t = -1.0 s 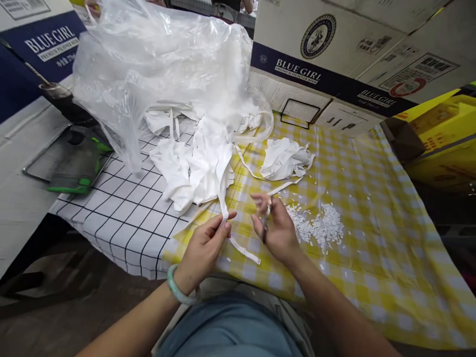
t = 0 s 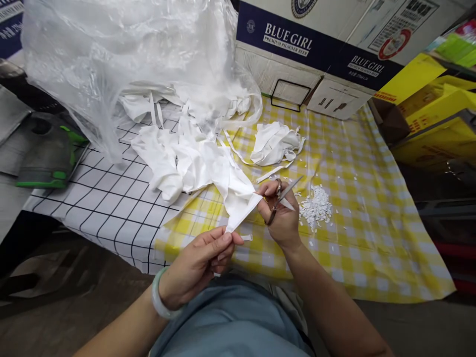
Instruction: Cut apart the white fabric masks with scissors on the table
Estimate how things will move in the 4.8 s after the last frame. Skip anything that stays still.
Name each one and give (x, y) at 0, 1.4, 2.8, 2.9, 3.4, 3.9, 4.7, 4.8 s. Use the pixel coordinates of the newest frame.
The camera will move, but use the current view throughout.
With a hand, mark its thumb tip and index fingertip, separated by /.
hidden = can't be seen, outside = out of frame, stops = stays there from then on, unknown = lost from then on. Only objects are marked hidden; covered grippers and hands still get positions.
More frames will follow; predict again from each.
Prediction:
metal scissors: (280, 197) (279, 228) (306, 203) (321, 215) (309, 218) (258, 203) (251, 177) (248, 170)
white fabric mask with straps: (235, 190) (243, 187) (244, 206) (251, 207) (249, 220) (251, 225) (250, 216) (248, 215)
left hand: (233, 234)/(241, 245) (271, 210)/(273, 228) (202, 196)/(209, 197) (194, 190)/(203, 185) (241, 170)/(241, 175) (234, 226)/(243, 203) (234, 220)/(223, 238) (229, 209)/(230, 224)
right hand: (256, 197)/(270, 194) (262, 236)/(285, 239) (279, 210)/(288, 208) (286, 222)/(296, 219) (281, 224)/(280, 210) (251, 220)/(246, 213) (229, 198)/(235, 196) (224, 193)/(228, 190)

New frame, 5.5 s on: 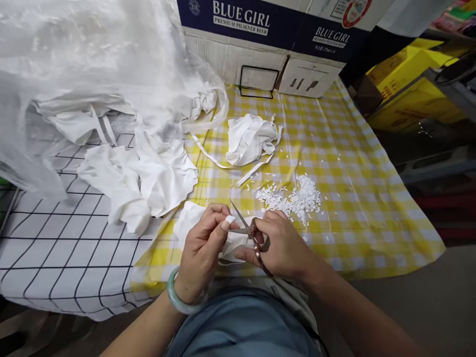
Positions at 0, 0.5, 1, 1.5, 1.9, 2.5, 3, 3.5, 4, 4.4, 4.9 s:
metal scissors: (250, 232) (241, 223) (229, 216) (229, 200) (257, 224) (264, 231) (262, 230) (276, 234) (262, 245) (236, 245) (239, 244)
white fabric mask with straps: (212, 230) (221, 234) (215, 228) (222, 234) (216, 225) (219, 222) (218, 221) (227, 224) (234, 228) (209, 243) (212, 238)
left hand: (228, 220)/(236, 231) (226, 228)/(233, 233) (210, 233)/(209, 251) (210, 236)/(223, 245) (235, 216)/(245, 226) (250, 219)/(254, 237) (252, 221)/(256, 235) (270, 219)/(274, 234) (217, 224)/(221, 233) (215, 240)/(223, 256) (218, 240)/(228, 257)
right hand: (233, 255)/(257, 245) (224, 228)/(228, 222) (215, 231)/(215, 226) (199, 234)/(206, 225) (241, 242)/(257, 232) (253, 247)/(272, 243) (250, 244)/(271, 243) (264, 241)/(284, 250) (244, 261)/(256, 227) (221, 271)/(247, 254) (226, 266)/(254, 255)

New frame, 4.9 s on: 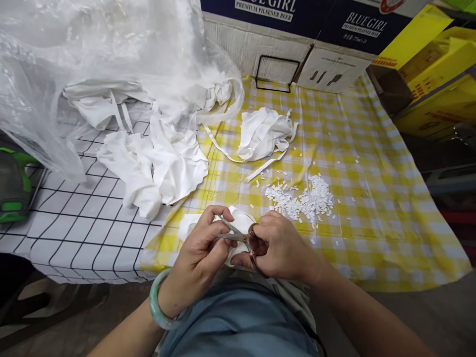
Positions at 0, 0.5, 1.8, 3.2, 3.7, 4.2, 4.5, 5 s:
metal scissors: (245, 239) (247, 235) (231, 162) (189, 210) (265, 201) (273, 217) (271, 228) (271, 230)
white fabric mask with straps: (219, 230) (219, 229) (251, 121) hidden hidden hidden hidden hidden
white fabric mask with straps: hidden hidden (166, 154) (190, 223) (193, 223) (217, 212) (229, 207) (237, 203)
left hand: (226, 234)/(234, 250) (230, 231)/(236, 248) (241, 173)/(250, 159) (174, 203)/(173, 209) (223, 226)/(234, 233) (259, 214)/(269, 230) (258, 210)/(266, 225) (262, 213)/(269, 226)
right hand: (231, 260)/(260, 252) (234, 250)/(258, 251) (237, 188)/(238, 193) (196, 215)/(196, 208) (235, 204)/(239, 201) (248, 229)/(255, 226) (258, 243)/(276, 234) (258, 242)/(279, 242)

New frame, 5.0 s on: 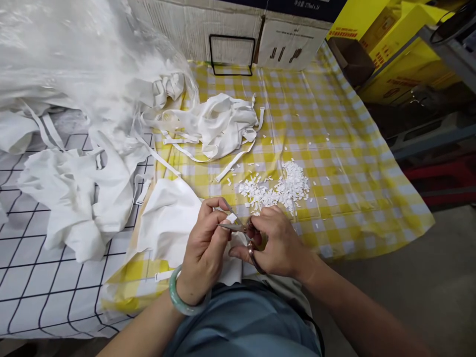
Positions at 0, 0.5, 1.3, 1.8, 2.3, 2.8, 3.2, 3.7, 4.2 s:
metal scissors: (245, 231) (248, 229) (269, 215) (198, 187) (213, 204) (201, 223) (228, 229) (232, 228) (242, 226)
white fabric mask with straps: (175, 223) (180, 219) (199, 236) (177, 254) (153, 278) (177, 282) (197, 262) (198, 247) (204, 238)
left hand: (226, 219)/(237, 231) (233, 219)/(242, 231) (177, 179)/(190, 171) (152, 215)/(150, 214) (162, 264)/(185, 271) (169, 228)/(187, 244) (203, 223)/(212, 241) (210, 223)/(222, 238) (226, 220)/(235, 235)
right hand: (232, 248)/(255, 242) (233, 245)/(259, 245) (246, 228)/(262, 218) (170, 191)/(177, 190) (158, 222)/(163, 214) (174, 244)/(184, 238) (209, 261)/(237, 237) (216, 248)/(242, 237) (228, 238)/(253, 239)

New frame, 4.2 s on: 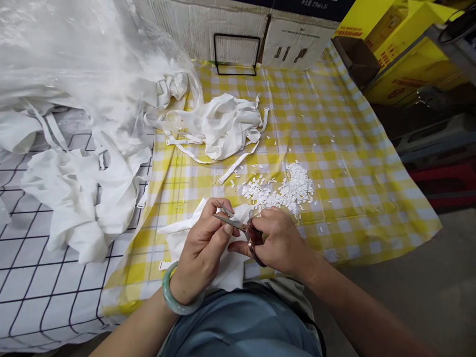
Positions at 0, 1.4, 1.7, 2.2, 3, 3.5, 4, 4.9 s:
metal scissors: (246, 230) (211, 126) (153, 193) (254, 214) (182, 245) (181, 243) (204, 245) (248, 240)
white fabric mask with straps: (208, 243) (188, 115) hidden hidden hidden hidden hidden hidden
white fabric mask with straps: (119, 188) (102, 175) (76, 213) (180, 226) (150, 253) (122, 264) (129, 262) (162, 259)
left hand: (231, 224)/(240, 240) (107, 166)/(92, 167) (75, 257)/(88, 258) (141, 230)/(151, 220) (101, 278)/(118, 252) (114, 295)/(178, 291) (170, 263)/(191, 278) (228, 232)/(235, 251)
right hand: (232, 242)/(257, 243) (190, 140)/(207, 126) (130, 217)/(136, 190) (234, 226)/(245, 210) (159, 278)/(151, 250) (163, 248)/(163, 248) (169, 280)/(194, 258) (232, 259)/(258, 251)

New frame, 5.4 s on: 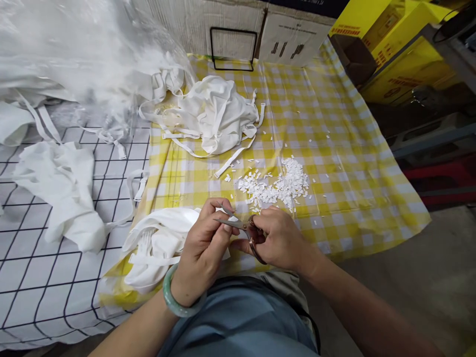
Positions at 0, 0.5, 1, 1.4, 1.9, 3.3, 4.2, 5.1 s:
metal scissors: (248, 229) (287, 210) (216, 220) (189, 203) (216, 182) (193, 277) (135, 215) (223, 232)
white fabric mask with straps: (160, 246) (179, 240) (182, 240) (167, 250) (172, 244) (163, 245) (123, 282) (172, 234)
left hand: (230, 221)/(239, 238) (264, 232)/(260, 238) (165, 244)/(171, 247) (117, 252)/(123, 249) outside (113, 289)/(121, 292) (71, 270)/(111, 281) (194, 212)/(206, 232)
right hand: (233, 242)/(257, 241) (265, 220)/(281, 226) (194, 234)/(210, 220) (186, 214)/(191, 209) (209, 197)/(215, 190) (190, 264)/(185, 258) (94, 272)/(143, 234) (189, 249)/(205, 242)

